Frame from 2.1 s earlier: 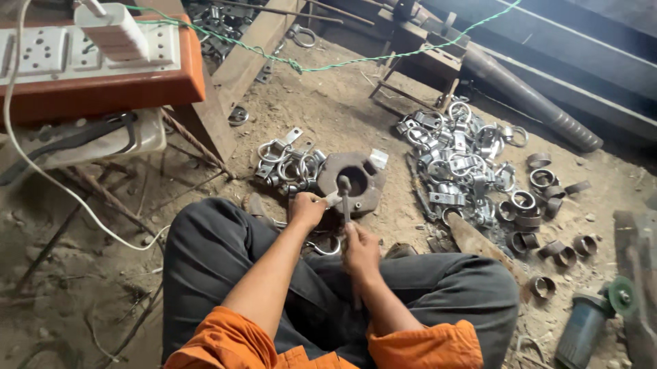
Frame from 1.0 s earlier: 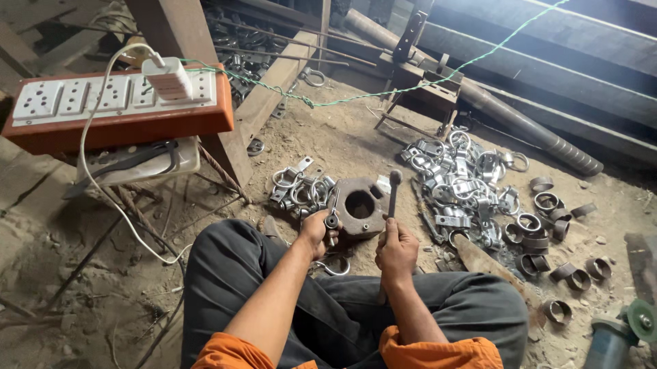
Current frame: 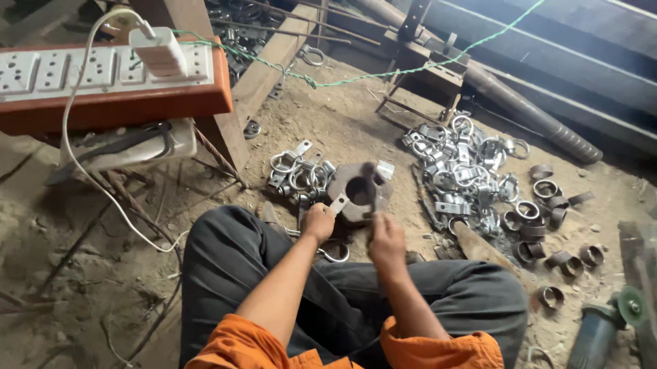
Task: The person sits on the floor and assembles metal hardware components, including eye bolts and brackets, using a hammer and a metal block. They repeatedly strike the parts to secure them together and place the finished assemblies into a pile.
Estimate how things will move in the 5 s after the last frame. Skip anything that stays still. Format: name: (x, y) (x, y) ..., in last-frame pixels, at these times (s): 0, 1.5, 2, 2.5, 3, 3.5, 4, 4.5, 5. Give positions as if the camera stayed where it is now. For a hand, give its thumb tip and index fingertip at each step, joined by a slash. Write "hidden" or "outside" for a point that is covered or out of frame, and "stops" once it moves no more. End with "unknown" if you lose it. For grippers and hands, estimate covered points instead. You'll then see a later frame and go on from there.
small metal hammer: (375, 205) (404, 225) (404, 225) (404, 225) (404, 225) (404, 225) (418, 223) (482, 215) (490, 185)
flat steel bracket with hole: (337, 206) (324, 191) (357, 230) (377, 246) stops
steel ring shackle: (335, 251) (344, 227) (414, 207) (415, 216) (349, 196) (346, 190) (342, 190) (355, 187) (365, 186)
left hand: (332, 207)/(330, 211) (320, 195)/(317, 202) (350, 231)/(345, 228) (384, 230)/(381, 220) (347, 187)/(346, 195) (337, 174)/(343, 184) (332, 179)/(339, 187) (358, 179)/(354, 178) (363, 185)/(361, 181)
right hand: (380, 217)/(369, 226) (345, 223)/(340, 229) (439, 195)/(426, 196) (433, 201)/(420, 202) (390, 202)/(383, 204) (333, 250)/(344, 245) (399, 222)/(399, 225) (432, 215)/(429, 211) (408, 211)/(395, 218)

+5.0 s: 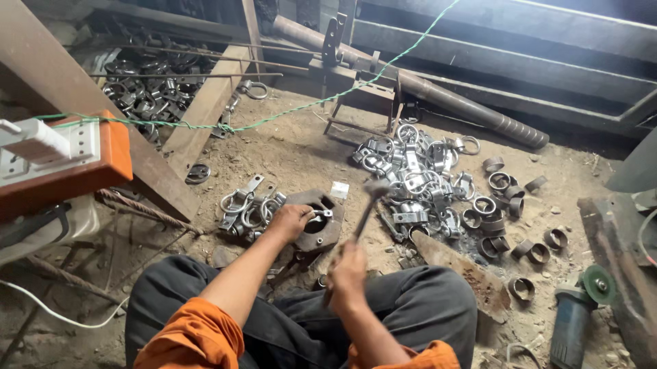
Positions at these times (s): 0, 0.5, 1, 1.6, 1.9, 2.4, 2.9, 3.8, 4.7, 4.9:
small metal hammer: (357, 234) (342, 221) (348, 206) (367, 200) (335, 223) (334, 217) (358, 213) (401, 181) (339, 205) (358, 203)
left hand: (314, 214)/(313, 210) (315, 216)/(313, 212) (315, 214)/(310, 214) (307, 218)/(307, 220) (310, 217)/(305, 218) (307, 217)/(306, 220) (311, 214)/(307, 216) (307, 220)/(305, 223) (298, 224)/(300, 224) (298, 225)/(300, 225)
right hand: (351, 238)/(340, 247) (352, 237)/(343, 251) (375, 233)/(366, 242) (374, 230)/(365, 245) (343, 243)/(337, 259) (387, 222)/(376, 233) (366, 233)/(359, 247) (392, 216)/(375, 226) (351, 229)/(342, 242) (362, 227)/(351, 236)

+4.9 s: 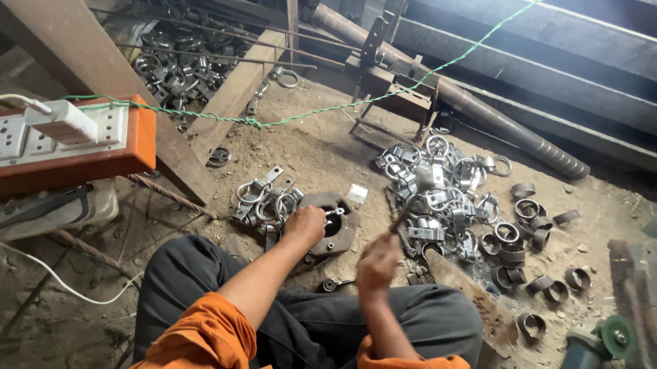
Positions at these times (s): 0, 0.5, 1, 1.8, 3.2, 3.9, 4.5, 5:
small metal hammer: (394, 228) (386, 242) (402, 232) (416, 231) (373, 230) (362, 236) (374, 268) (326, 304)
steel ring shackle: (331, 214) (328, 211) (342, 224) (336, 208) (333, 214) (332, 214) (313, 223) (313, 246)
left hand: (316, 222)/(318, 221) (321, 212)/(316, 214) (334, 222)/(338, 224) (334, 208)/(330, 210) (328, 220)/(324, 220) (327, 220)/(322, 222) (300, 216)/(306, 223) (295, 253)/(305, 257)
right hand: (382, 236)/(369, 243) (373, 237)/(368, 249) (361, 232)/(364, 234) (389, 226)/(379, 233) (361, 239)/(349, 252) (370, 239)/(359, 244) (368, 244)/(366, 251) (339, 257)/(336, 243)

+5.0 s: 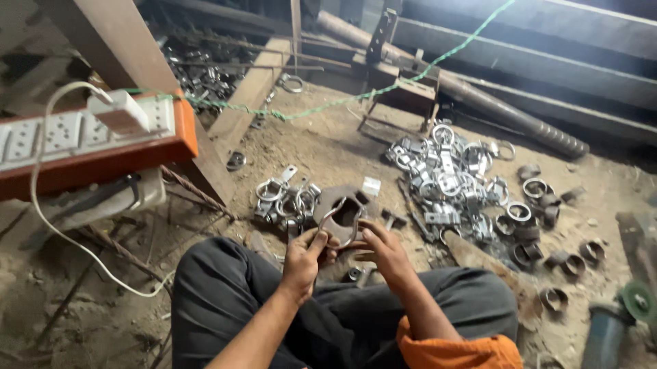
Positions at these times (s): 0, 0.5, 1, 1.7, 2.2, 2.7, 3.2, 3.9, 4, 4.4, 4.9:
flat steel bracket with hole: (355, 274) (355, 274) (355, 274) (355, 274) (355, 274) (355, 274) (355, 274) (355, 274) (355, 274) (390, 270) hidden
steel ring shackle: (340, 225) (344, 237) (344, 232) (394, 238) (396, 233) (394, 234) (408, 229) (420, 232) (421, 231) (428, 230) (427, 229)
left hand: (325, 232)/(334, 236) (330, 234)/(340, 234) (336, 233)/(345, 235) (329, 240)/(334, 237) (332, 243)/(327, 239) (324, 245)/(318, 244) (338, 247)/(331, 243) (360, 278)/(351, 273) (363, 275)/(356, 273) (401, 263)/(396, 272) (370, 264)/(367, 257)
right hand: (365, 235)/(360, 224) (357, 236)/(349, 231) (344, 243)/(349, 225) (401, 218)/(394, 215) (429, 213)/(394, 214) (451, 214)/(388, 211) (453, 212)/(401, 206) (480, 214)/(424, 211) (485, 214)/(427, 211) (494, 212)/(437, 208) (481, 206)/(436, 212)

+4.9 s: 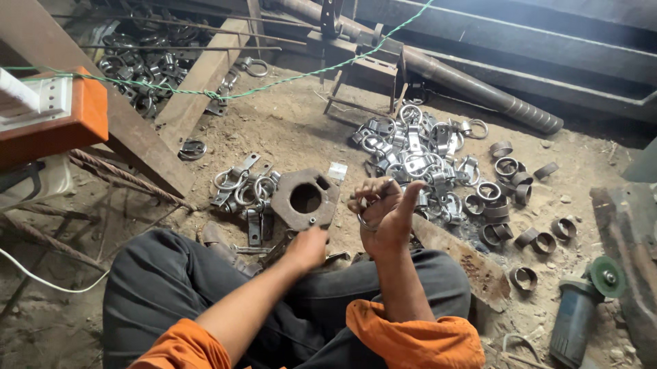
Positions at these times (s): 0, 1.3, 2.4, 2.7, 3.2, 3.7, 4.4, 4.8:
flat steel bracket with hole: hidden (277, 204) (288, 204) (282, 211) (271, 198) (278, 195) (283, 189) (287, 189)
steel ring shackle: (371, 213) (295, 258) (295, 249) (286, 255) (270, 233) (266, 231) (262, 222) (271, 221)
left hand: (331, 251)/(329, 244) (265, 209)/(271, 209) (277, 219)/(277, 210) (275, 222)/(276, 215) (264, 209)/(262, 202) (266, 208)/(261, 198) (256, 205)/(263, 193) (255, 206)/(267, 192)
right hand: (425, 186)/(379, 194) (287, 237)/(285, 245) (293, 236)/(287, 234) (282, 247)/(281, 240) (314, 217)/(311, 199) (320, 226)/(319, 225) (309, 243)/(309, 245) (305, 242)/(308, 234)

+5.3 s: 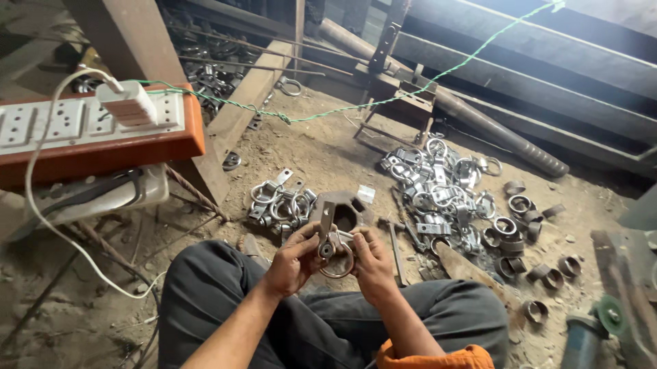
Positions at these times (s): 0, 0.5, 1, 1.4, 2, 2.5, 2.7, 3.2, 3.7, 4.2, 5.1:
flat steel bracket with hole: (326, 225) (310, 216) (314, 218) (318, 219) (319, 217) (309, 218) (300, 217) (312, 222) stops
steel ring shackle: (337, 259) (328, 260) (326, 257) (325, 255) (324, 261) (332, 269) (314, 257) (318, 264) stops
small steel rivet pin: (346, 235) (338, 233) (339, 235) (335, 234) (334, 239) (324, 245) (320, 248) (328, 247) (330, 246) (326, 246) (324, 247)
left hand: (316, 234)/(330, 224) (313, 232)/(315, 216) (318, 236)/(319, 218) (324, 244)/(323, 220) (322, 239)/(330, 230) (316, 233)/(326, 231) (304, 224)/(309, 227) (314, 229)/(315, 232) (320, 235)/(317, 233) (320, 234)/(316, 226) (316, 232)/(317, 232)
right hand: (359, 235)/(351, 234) (351, 235)/(347, 234) (351, 234)/(349, 231) (342, 234)/(343, 229) (335, 245)/(333, 232) (323, 255)/(319, 258) (330, 254)/(324, 252) (338, 242)/(336, 240) (335, 252)/(332, 241) (332, 250)/(332, 243) (352, 238)/(334, 247)

